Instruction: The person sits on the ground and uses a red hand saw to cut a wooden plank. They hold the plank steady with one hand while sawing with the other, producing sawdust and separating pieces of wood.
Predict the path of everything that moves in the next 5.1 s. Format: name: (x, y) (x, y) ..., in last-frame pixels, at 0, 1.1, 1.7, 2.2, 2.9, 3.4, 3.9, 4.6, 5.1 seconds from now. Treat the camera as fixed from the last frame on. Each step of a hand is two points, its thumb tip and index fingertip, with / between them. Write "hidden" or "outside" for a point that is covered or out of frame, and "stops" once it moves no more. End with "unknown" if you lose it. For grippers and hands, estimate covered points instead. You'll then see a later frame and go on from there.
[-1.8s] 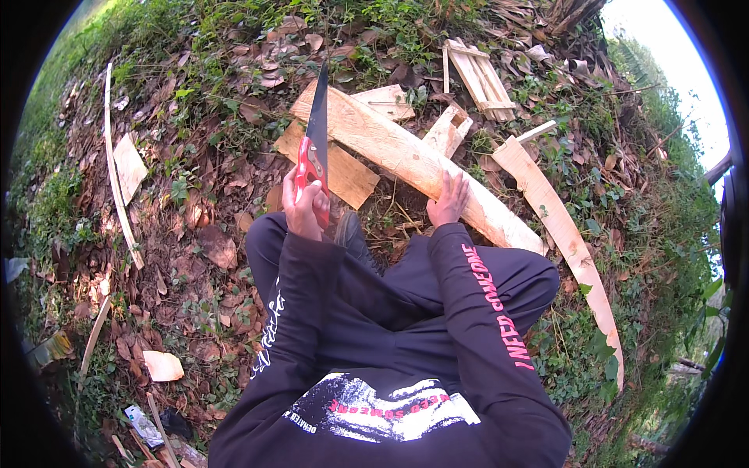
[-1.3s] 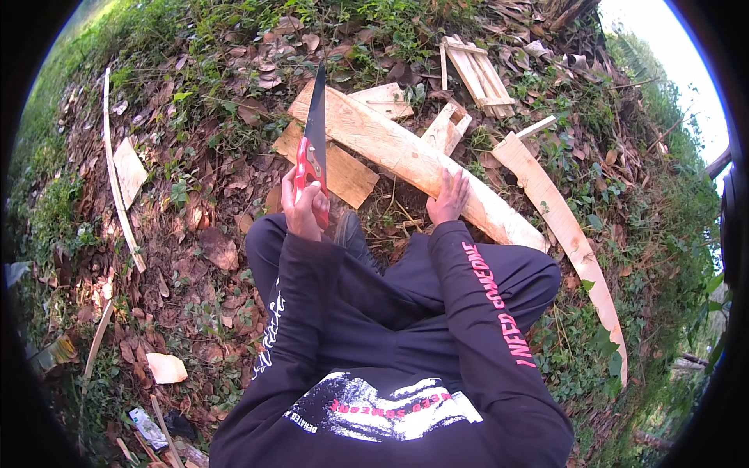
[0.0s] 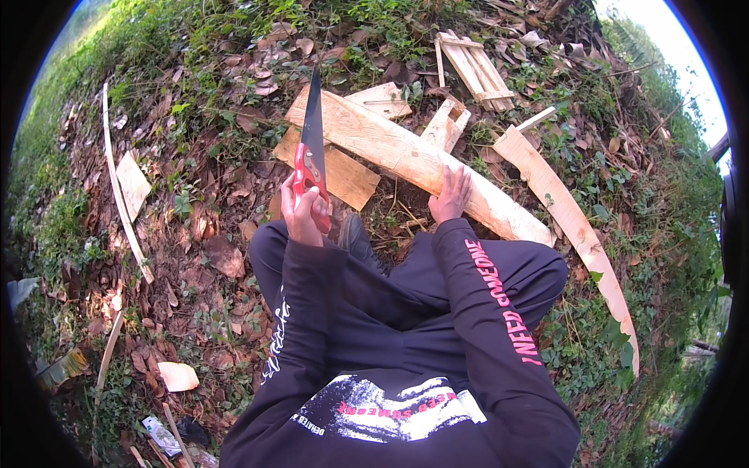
red-handled hand saw: (311, 145) (418, 149) (432, 148) (439, 134) (424, 155) (422, 158) (435, 157) (460, 133) (472, 130)
long wide wooden plank: (419, 160) (440, 151) (444, 153) (440, 153) (436, 150) (439, 154) (446, 154) (474, 157) (480, 157)
left hand: (312, 189)/(300, 170) (407, 188)/(397, 167) (422, 185)/(416, 169) (427, 175)/(421, 159) (418, 191)/(410, 173) (415, 193)/(407, 175) (429, 195)/(420, 175) (444, 173)/(442, 161) (456, 165)/(455, 153)
right hand: (434, 196)/(447, 164) (455, 136)/(467, 136) (457, 137)/(466, 143) (454, 137)/(469, 134) (453, 135)/(471, 132) (452, 136)/(468, 136) (458, 136)/(475, 136) (470, 135)/(478, 141) (475, 135)/(482, 141)

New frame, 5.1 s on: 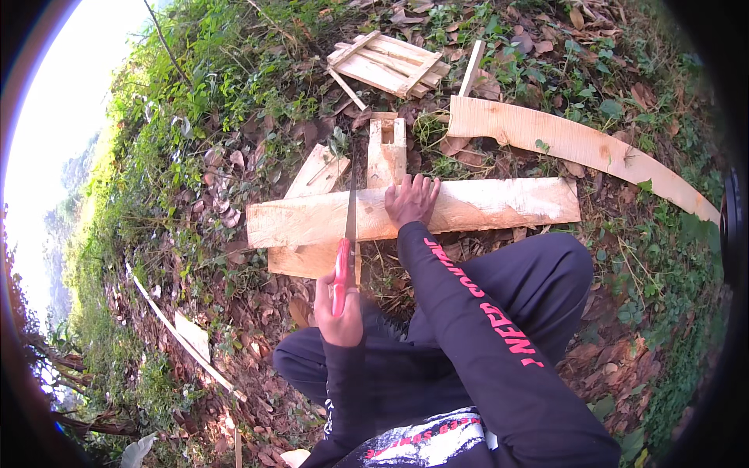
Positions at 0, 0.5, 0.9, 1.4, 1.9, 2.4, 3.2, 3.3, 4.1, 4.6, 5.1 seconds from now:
red-handled hand saw: (348, 238) (343, 242) (338, 234) (343, 234) (341, 261) (331, 246) (336, 286) (331, 268) (327, 289) (325, 274) (332, 259)
long wide wooden plank: (412, 207) (412, 211) (403, 213) (403, 212) (393, 219) (391, 219) (393, 221) (391, 220) (383, 214) (389, 208) (393, 213)
left hand: (345, 297)/(338, 285) (341, 298)/(336, 287) (337, 288)/(330, 277) (344, 284)/(337, 271) (345, 312)/(333, 298) (332, 295)/(327, 286) (335, 332)/(324, 318) (333, 317)/(324, 306) (333, 339)/(320, 320) (329, 334)/(318, 312) (333, 315)/(323, 293)
right hand: (391, 188)/(406, 186) (389, 189)/(404, 186) (381, 192)/(396, 188) (383, 190)/(397, 187) (378, 194)/(392, 192) (380, 195)/(394, 193) (380, 195)/(395, 192) (378, 194)/(393, 192) (378, 192)/(394, 190) (382, 189)/(396, 186) (384, 189)/(404, 169)

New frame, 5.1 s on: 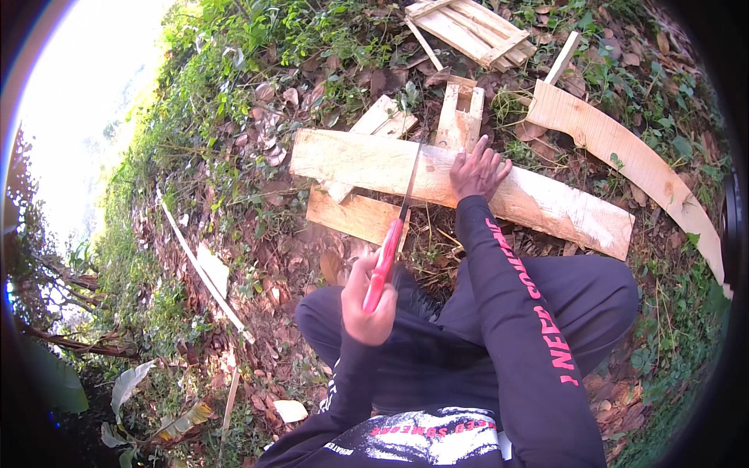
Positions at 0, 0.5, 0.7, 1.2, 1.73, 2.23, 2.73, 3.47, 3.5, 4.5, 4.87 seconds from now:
red-handled hand saw: (400, 219) (401, 198) (379, 253) (369, 252) (363, 273) (375, 260) (382, 236) (381, 227) (386, 208) (389, 253) (400, 204)
long wide wooden plank: (466, 180) (466, 179) (461, 178) (454, 179) (450, 180) (454, 182) (451, 186) (454, 175) (453, 174) (461, 175) (459, 183)
left hand: (386, 284)/(380, 256) (389, 262)/(384, 240) (369, 311)/(365, 283) (363, 308)/(355, 281) (355, 331)/(348, 304) (362, 321)/(357, 291) (372, 304)/(364, 274) (373, 301)/(365, 273) (380, 283)/(372, 255) (376, 317)/(370, 289) (391, 266)/(385, 241)
right hand: (462, 152)/(487, 137) (459, 147)/(486, 134) (456, 148)/(484, 133) (455, 152)/(480, 140) (451, 154)/(475, 144) (454, 154)/(473, 149) (453, 158)/(468, 159) (456, 151)/(471, 151) (455, 152)/(470, 151) (458, 149)/(475, 151) (452, 157)/(471, 158)

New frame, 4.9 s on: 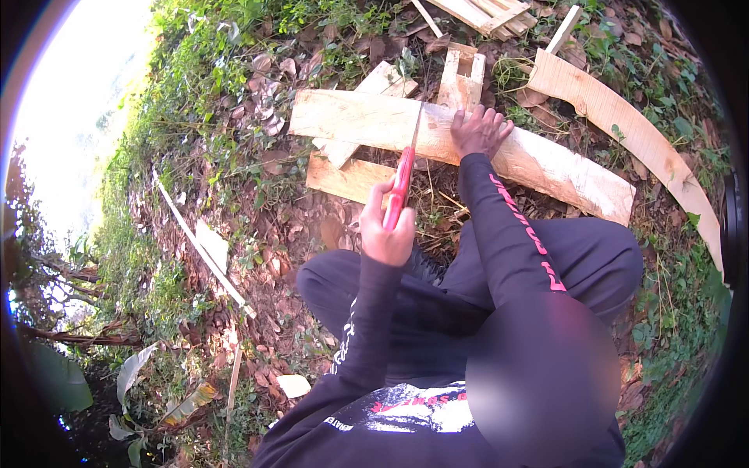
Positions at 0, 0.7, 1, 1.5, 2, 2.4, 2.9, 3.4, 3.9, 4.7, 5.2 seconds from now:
red-handled hand saw: (411, 149) (395, 185) (395, 143) (388, 162) (376, 143) (375, 180) (364, 200) (357, 215) (365, 225) (361, 163) (223, 322)
long wide wooden plank: (467, 138) (464, 134) (451, 132) (445, 136) (436, 134) (441, 132) (434, 135) (432, 133) (435, 134) (436, 136) (446, 157)
left hand: (402, 212)/(396, 186) (383, 246)/(377, 218) (390, 212)/(384, 184) (383, 224)/(375, 196) (381, 199)/(370, 173) (373, 238)/(362, 207) (365, 256)/(351, 220) (358, 261)/(346, 228) (361, 280)/(352, 242) (373, 221)/(358, 192) (234, 369)/(244, 364)
right hand: (460, 112)/(478, 115) (459, 106)/(476, 110) (450, 103)/(467, 107) (444, 104)/(465, 107) (440, 111)/(462, 113) (444, 110)/(465, 112) (441, 111)/(461, 115) (442, 113)/(462, 116) (444, 112)/(465, 114) (446, 117)/(469, 117) (444, 157)/(463, 134)

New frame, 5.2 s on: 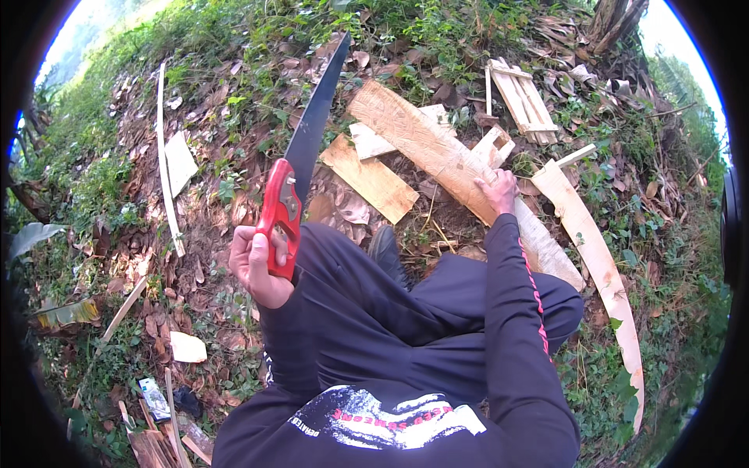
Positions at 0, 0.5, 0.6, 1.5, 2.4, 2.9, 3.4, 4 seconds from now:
red-handled hand saw: (295, 170) (335, 192) (353, 192) (428, 183) (453, 158) (464, 168) (461, 182) (455, 180)
left hand: (255, 238)/(264, 243) (287, 260)/(298, 254) (306, 267)/(311, 257) (402, 222)/(401, 234) (437, 188)/(432, 199) (455, 193)/(447, 207) (451, 211)/(442, 224) (449, 204)/(439, 217)
right hand: (475, 182)/(494, 174) (494, 184)/(501, 183) (483, 199)/(488, 193) (490, 173)/(501, 187) (487, 152)/(504, 155) stops

